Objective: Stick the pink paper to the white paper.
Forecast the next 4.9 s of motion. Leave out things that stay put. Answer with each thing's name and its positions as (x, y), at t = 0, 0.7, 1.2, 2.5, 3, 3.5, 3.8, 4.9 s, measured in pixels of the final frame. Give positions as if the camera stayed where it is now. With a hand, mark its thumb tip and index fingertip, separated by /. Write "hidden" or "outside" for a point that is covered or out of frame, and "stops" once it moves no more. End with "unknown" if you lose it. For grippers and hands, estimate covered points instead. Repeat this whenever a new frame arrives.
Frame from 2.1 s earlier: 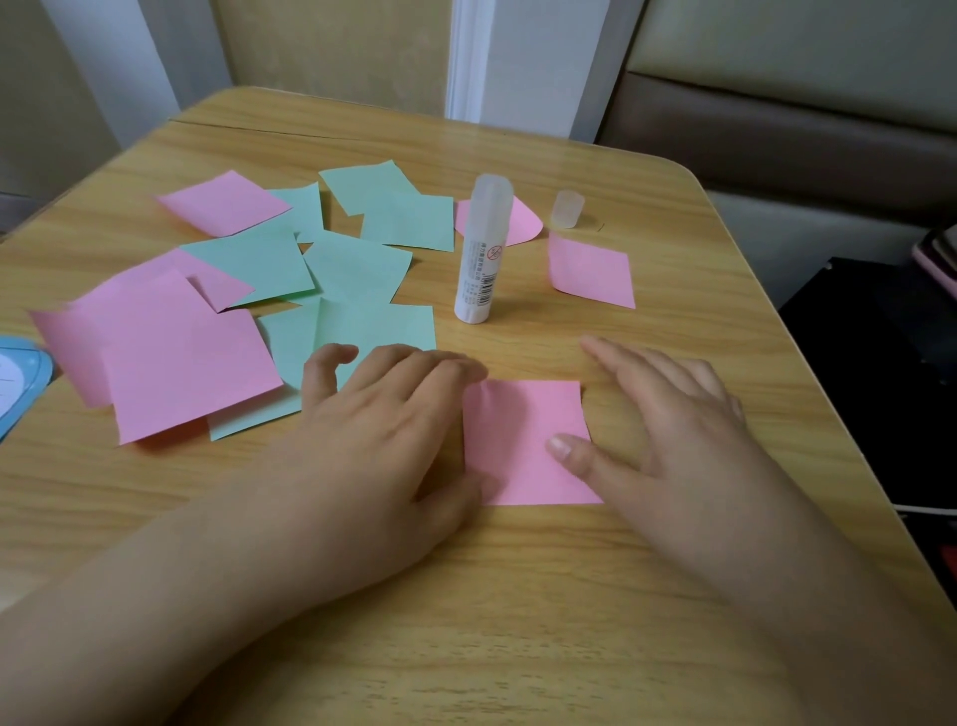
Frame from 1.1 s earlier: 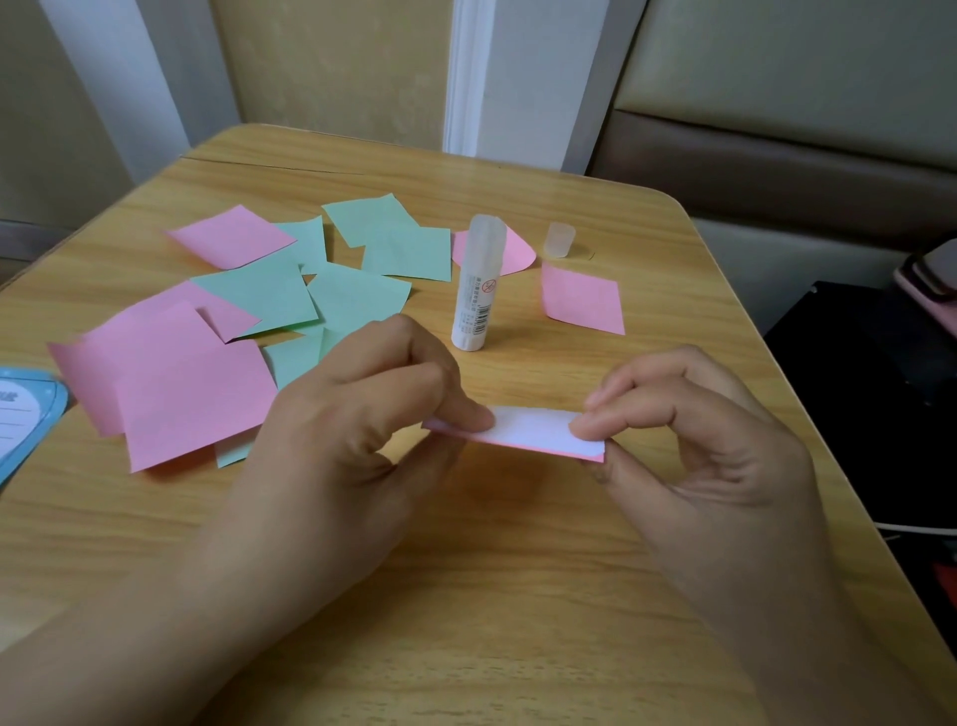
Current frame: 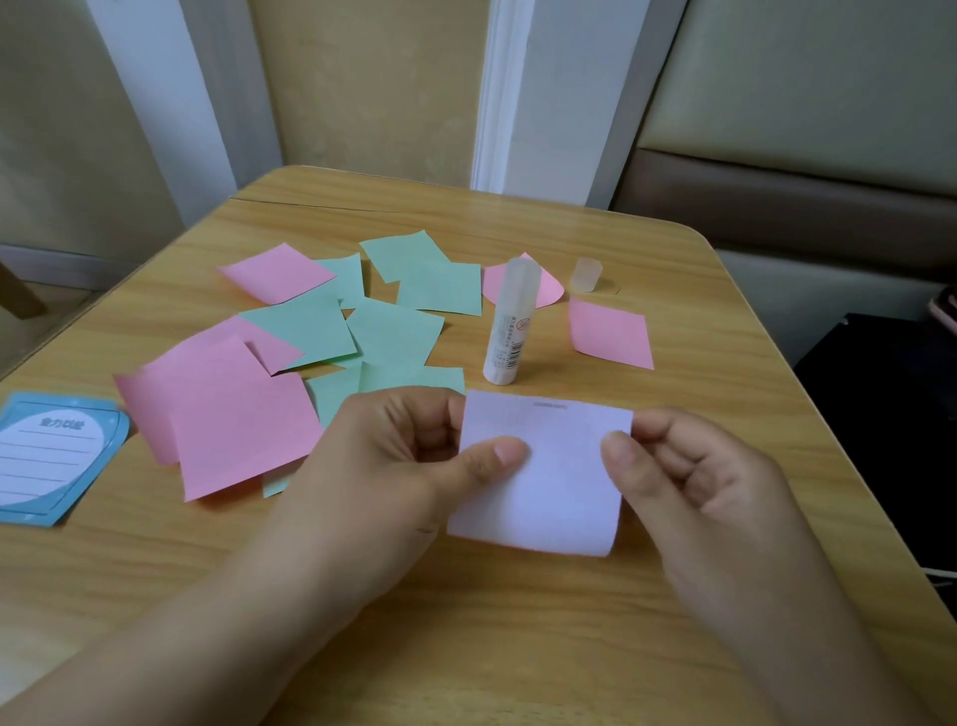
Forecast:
pink and white two-layer paper square: (540, 475) (556, 498) (555, 497) (557, 506) (557, 508) (557, 506) (548, 537) (557, 495)
left hand: (543, 447)/(534, 442) (539, 427)/(511, 465) (533, 437)/(498, 477) (542, 415)/(508, 472) (546, 412)/(503, 474) (534, 443)/(496, 473) (579, 478)/(535, 494) (534, 427)/(505, 460)
right hand: (610, 459)/(581, 445) (561, 474)/(562, 471) (584, 473)/(561, 469) (590, 458)/(554, 470) (592, 454)/(556, 476) (575, 446)/(556, 480) (558, 506)/(552, 503) (534, 493)/(544, 467)

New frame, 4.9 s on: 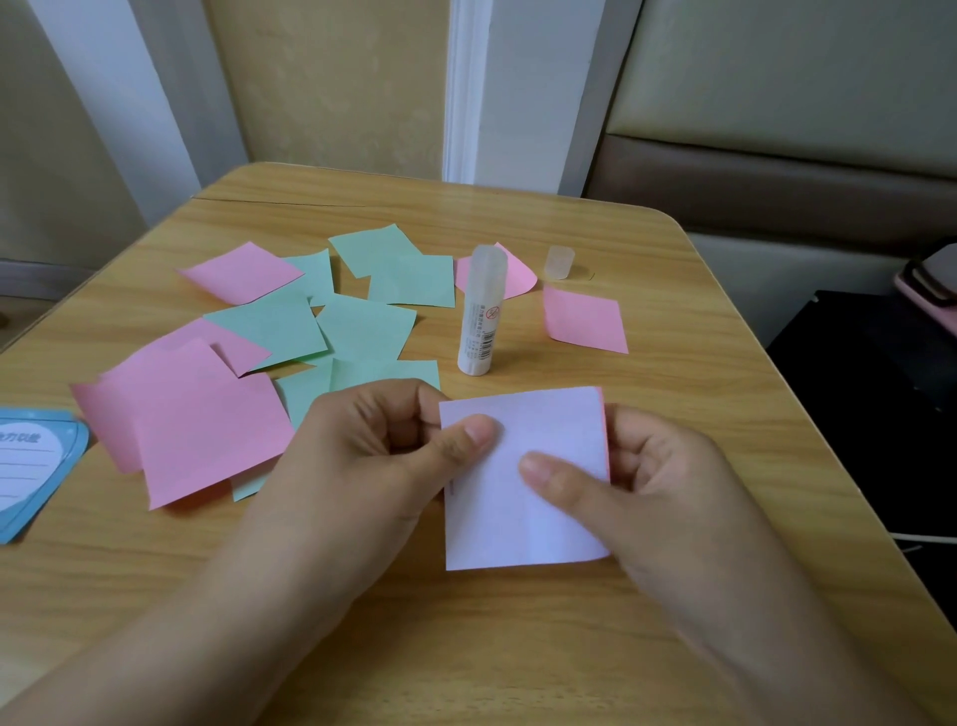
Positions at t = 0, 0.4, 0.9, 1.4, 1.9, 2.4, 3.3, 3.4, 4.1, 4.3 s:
pink and white two-layer paper square: (525, 479) (546, 450) (509, 546) (533, 452) (530, 531) (533, 522) (522, 488) stops
left hand: (499, 412)/(475, 449) (511, 460)/(485, 487) (536, 461)/(507, 470) (511, 458)/(503, 461) (505, 555)/(522, 536) (501, 566)/(483, 516) (486, 509)/(472, 454) (487, 510)/(473, 453) (482, 497)/(475, 429) (482, 497)/(475, 430)
right hand: (503, 479)/(515, 453) (586, 421)/(573, 446) (514, 468)/(527, 468) (594, 460)/(589, 462) (568, 516)/(516, 493) (602, 511)/(556, 484) (586, 508)/(519, 487) (610, 497)/(542, 478) (577, 523)/(516, 510) (595, 532)/(512, 517)

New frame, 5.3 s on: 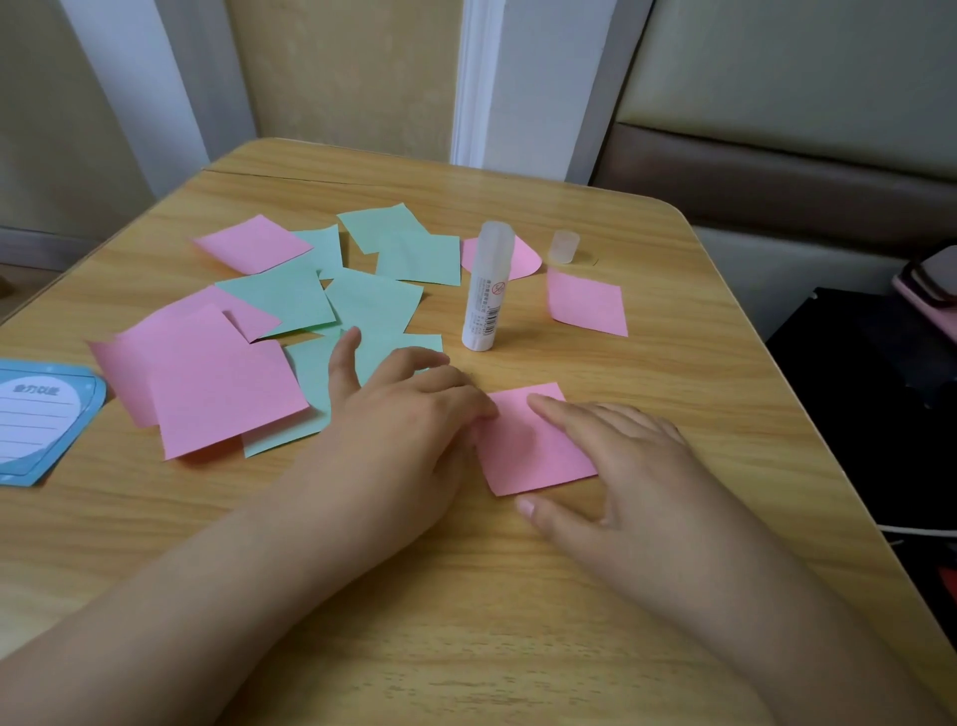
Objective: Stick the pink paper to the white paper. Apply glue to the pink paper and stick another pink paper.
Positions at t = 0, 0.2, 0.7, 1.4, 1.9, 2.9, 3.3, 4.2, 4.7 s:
pink and white two-layer paper square: (534, 439) (523, 415) (566, 478) (552, 470) (539, 456) (575, 433) (638, 404) (621, 416) (621, 416)
pink paper square: (520, 257) (520, 257) (520, 257) (520, 257) (520, 257) (520, 257) (520, 257) (496, 240) (521, 445)
left hand: (452, 426)/(483, 420) (447, 424)/(510, 389) (505, 506)/(517, 499) (479, 492)/(496, 495) (475, 472)/(482, 478) (516, 510)/(530, 484) (503, 451)/(515, 417) (469, 361)/(490, 327) (437, 369)/(465, 364)
right hand: (508, 478)/(508, 389) (540, 431)/(543, 440) (590, 426)/(595, 418) (571, 478)/(525, 468) (581, 484)/(531, 478) (577, 467)/(551, 455) (638, 430)/(610, 395) (550, 235)/(547, 241) (577, 476)/(556, 481)

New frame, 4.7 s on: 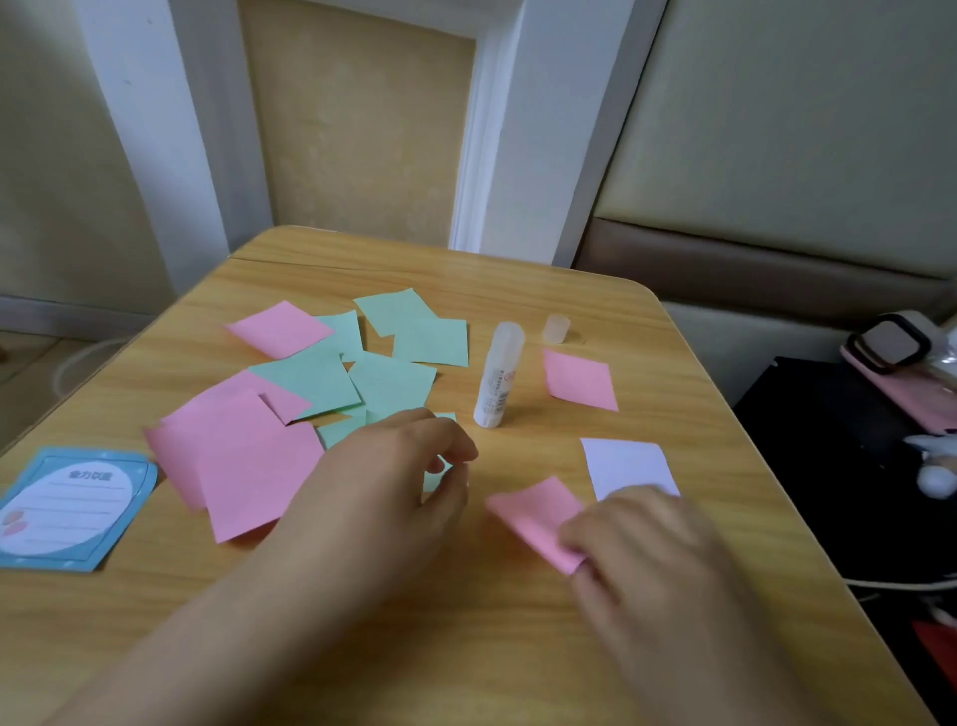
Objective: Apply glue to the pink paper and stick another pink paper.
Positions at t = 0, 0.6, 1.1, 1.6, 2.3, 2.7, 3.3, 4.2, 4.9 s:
glue stick: (498, 376) (498, 376) (587, 392) (553, 431) (606, 466) (530, 428) (532, 429) (534, 440) (576, 451)
left hand: (466, 455)/(489, 449) (545, 601)/(534, 564) (521, 574)/(506, 577) (507, 566)/(502, 539) (482, 555)/(475, 556) (498, 556)/(492, 552) (495, 553)/(488, 560) (482, 564)/(476, 573) (489, 561)/(474, 572)
right hand: (589, 549)/(570, 553) (500, 406)/(518, 351) (573, 388)/(556, 415) (549, 420)/(548, 452) (609, 457)/(604, 453) (503, 400)/(542, 433) (508, 409)/(540, 429) (509, 415)/(552, 445) (555, 430)/(584, 458)

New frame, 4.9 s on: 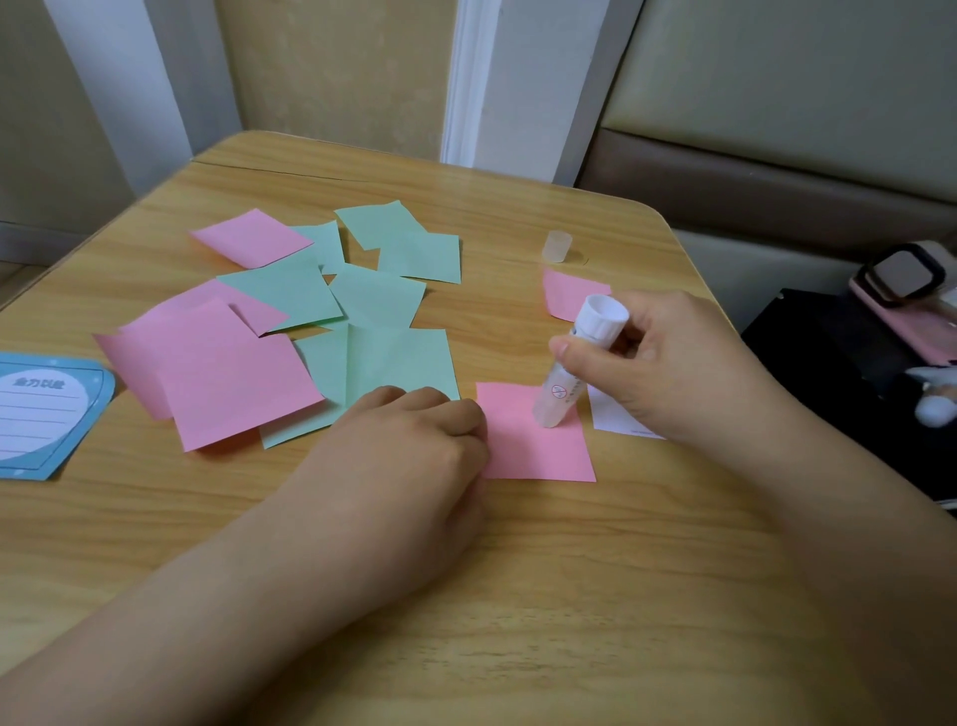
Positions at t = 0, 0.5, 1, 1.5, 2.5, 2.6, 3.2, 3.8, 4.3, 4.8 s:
glue stick: (577, 362) (538, 364) (574, 384) (595, 369) (625, 425) (638, 427) (577, 432) (670, 434) (521, 248) (499, 269)
left hand: (482, 473)/(466, 487) (488, 461)/(467, 479) (485, 462)/(465, 480) (481, 479)/(468, 485) (472, 476)/(450, 498) (470, 477)/(455, 497) (485, 454)/(505, 438) (485, 450)/(504, 442) (481, 403)/(480, 383) (457, 341)/(458, 327)
right hand: (555, 339)/(586, 370) (514, 337)/(553, 371) (553, 363)/(572, 395) (588, 334)/(606, 386) (631, 381)/(651, 448) (646, 384)/(670, 452) (588, 383)/(607, 451) (688, 379)/(695, 437) (515, 268)/(501, 256) (471, 309)/(490, 270)

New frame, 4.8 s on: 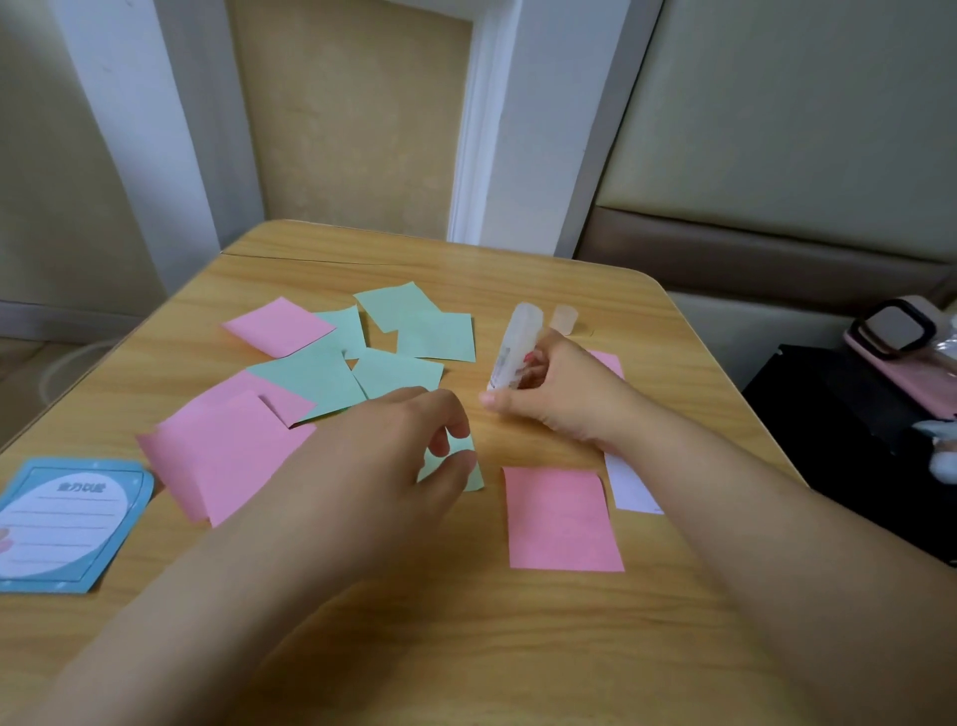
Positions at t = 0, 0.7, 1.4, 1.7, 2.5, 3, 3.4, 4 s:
pink paper square: (609, 364) (609, 364) (609, 364) (600, 371) (594, 449) (613, 431) (572, 488) (563, 508)
glue stick: (514, 353) (520, 387) (512, 351) stops
left hand: (484, 435)/(483, 420) (455, 416)/(458, 404) (457, 419)/(462, 406) (465, 426)/(468, 414) (537, 442)/(512, 446) (501, 487)/(500, 500) (511, 587)/(490, 563) (476, 621)/(471, 571)
right hand: (488, 391)/(504, 351) (536, 383)/(499, 368) (616, 346)/(560, 321) (606, 365)/(566, 362) (602, 467)/(599, 363) (612, 455)/(610, 477) (576, 502)/(600, 537) (588, 530)/(569, 516)

